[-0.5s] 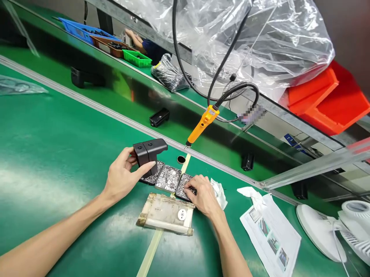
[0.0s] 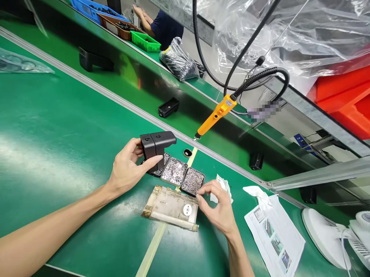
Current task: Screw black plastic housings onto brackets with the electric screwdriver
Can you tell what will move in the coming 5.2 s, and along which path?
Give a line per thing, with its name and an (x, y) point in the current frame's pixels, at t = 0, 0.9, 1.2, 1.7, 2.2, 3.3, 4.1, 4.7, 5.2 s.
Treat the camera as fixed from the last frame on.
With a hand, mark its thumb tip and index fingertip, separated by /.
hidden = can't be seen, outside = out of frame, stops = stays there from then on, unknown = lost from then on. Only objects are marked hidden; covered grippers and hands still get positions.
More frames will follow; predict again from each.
black plastic housing: (156, 148) (157, 149) (159, 151) (161, 151) (161, 151) (201, 201) (187, 213) stops
small metal nut: (198, 195) (189, 209) (189, 210) (189, 210) (189, 210) hidden hidden hidden hidden
left hand: (160, 157)/(151, 143) (162, 159)/(152, 144) (162, 160)/(154, 144) (163, 161)/(155, 146) (162, 161)/(155, 144) (192, 209)/(207, 185) (173, 221)/(189, 194) (173, 216)/(190, 194) (172, 213)/(187, 194)
right hand: (199, 194)/(198, 196) (192, 211)/(190, 210) (192, 210)/(190, 212) (192, 209)/(191, 213) (192, 211)/(191, 212) (212, 215)/(223, 193) (202, 234)/(207, 201) (204, 229)/(205, 202) (200, 232)/(205, 201)

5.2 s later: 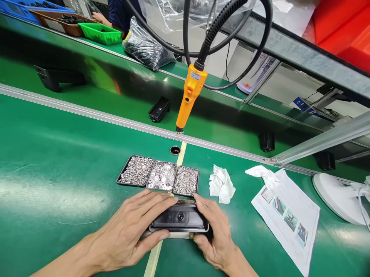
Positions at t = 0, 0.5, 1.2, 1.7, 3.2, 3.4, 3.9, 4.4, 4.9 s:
black plastic housing: (180, 219) (181, 219) (195, 207) (208, 190) (180, 222) (180, 221) (179, 221) (180, 220) (182, 219)
left hand: (163, 227)/(176, 200) (164, 235)/(177, 198) (145, 262)/(159, 180) (177, 212)/(183, 220) (159, 233)/(169, 203) (163, 242)/(170, 202) (167, 235)/(175, 202) (155, 244)/(174, 201) (164, 178)/(165, 182)
right hand: (198, 241)/(198, 204) (188, 240)/(191, 202) (212, 224)/(207, 196) (225, 197)/(220, 180) (190, 244)/(189, 211) (189, 244)/(189, 210) (190, 243)/(190, 210) (193, 245)/(190, 207) (195, 247)/(200, 196)

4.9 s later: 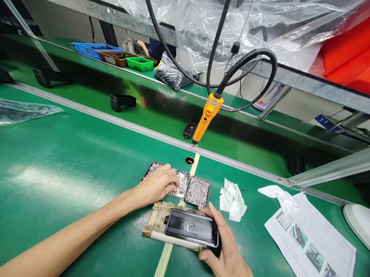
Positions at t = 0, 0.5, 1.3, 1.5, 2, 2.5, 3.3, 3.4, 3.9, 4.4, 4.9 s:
small metal washer: hidden (178, 178) (175, 180) (176, 181) (180, 199) (185, 221) hidden hidden hidden hidden hidden
left hand: (177, 185)/(178, 190) (178, 175)/(177, 183) (178, 179)/(176, 183) (179, 180)/(175, 186) (183, 215)/(187, 230) (169, 213)/(181, 218) (164, 229)/(187, 224) (167, 230)/(187, 226) (177, 209)/(179, 217) (152, 188)/(151, 192) (157, 186)/(160, 187)
right hand: (203, 259)/(211, 207) (202, 253)/(210, 208) (201, 253)/(208, 208) (201, 251)/(208, 207) (200, 255)/(206, 206) (202, 256)/(208, 206) (201, 253)/(208, 206) (201, 252)/(208, 207) (200, 253)/(207, 207) (202, 254)/(208, 208) (204, 254)/(209, 207)

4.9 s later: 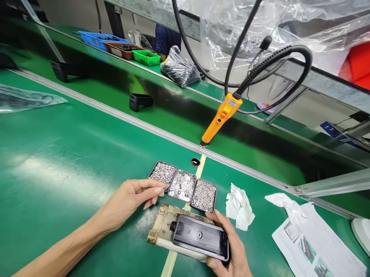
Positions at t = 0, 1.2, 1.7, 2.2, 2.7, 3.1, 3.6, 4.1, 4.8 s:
small metal washer: hidden hidden hidden (186, 182) (188, 208) (191, 234) (199, 235) stops
left hand: (163, 189)/(165, 189) (174, 186)/(177, 192) (182, 186)/(182, 193) (190, 180)/(184, 189) (189, 227)/(188, 242) (179, 259)/(193, 239) (188, 228)/(201, 221) (162, 177)/(162, 176) (162, 174)/(164, 183)
right hand: (211, 267)/(217, 214) (211, 263)/(217, 215) (209, 268)/(216, 215) (209, 266)/(216, 214) (208, 264)/(215, 213) (209, 266)/(216, 213) (208, 267)/(216, 213) (226, 271)/(219, 215) (212, 119)/(225, 109)

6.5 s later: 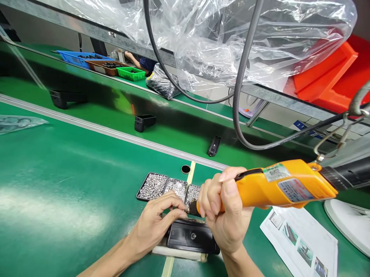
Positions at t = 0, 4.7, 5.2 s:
orange electric screwdriver: (267, 187) (205, 142) (205, 142)
small metal screw: (187, 212) (181, 164) (181, 164)
right hand: (228, 176)/(224, 181) (192, 138)/(197, 143) (192, 138)/(197, 143)

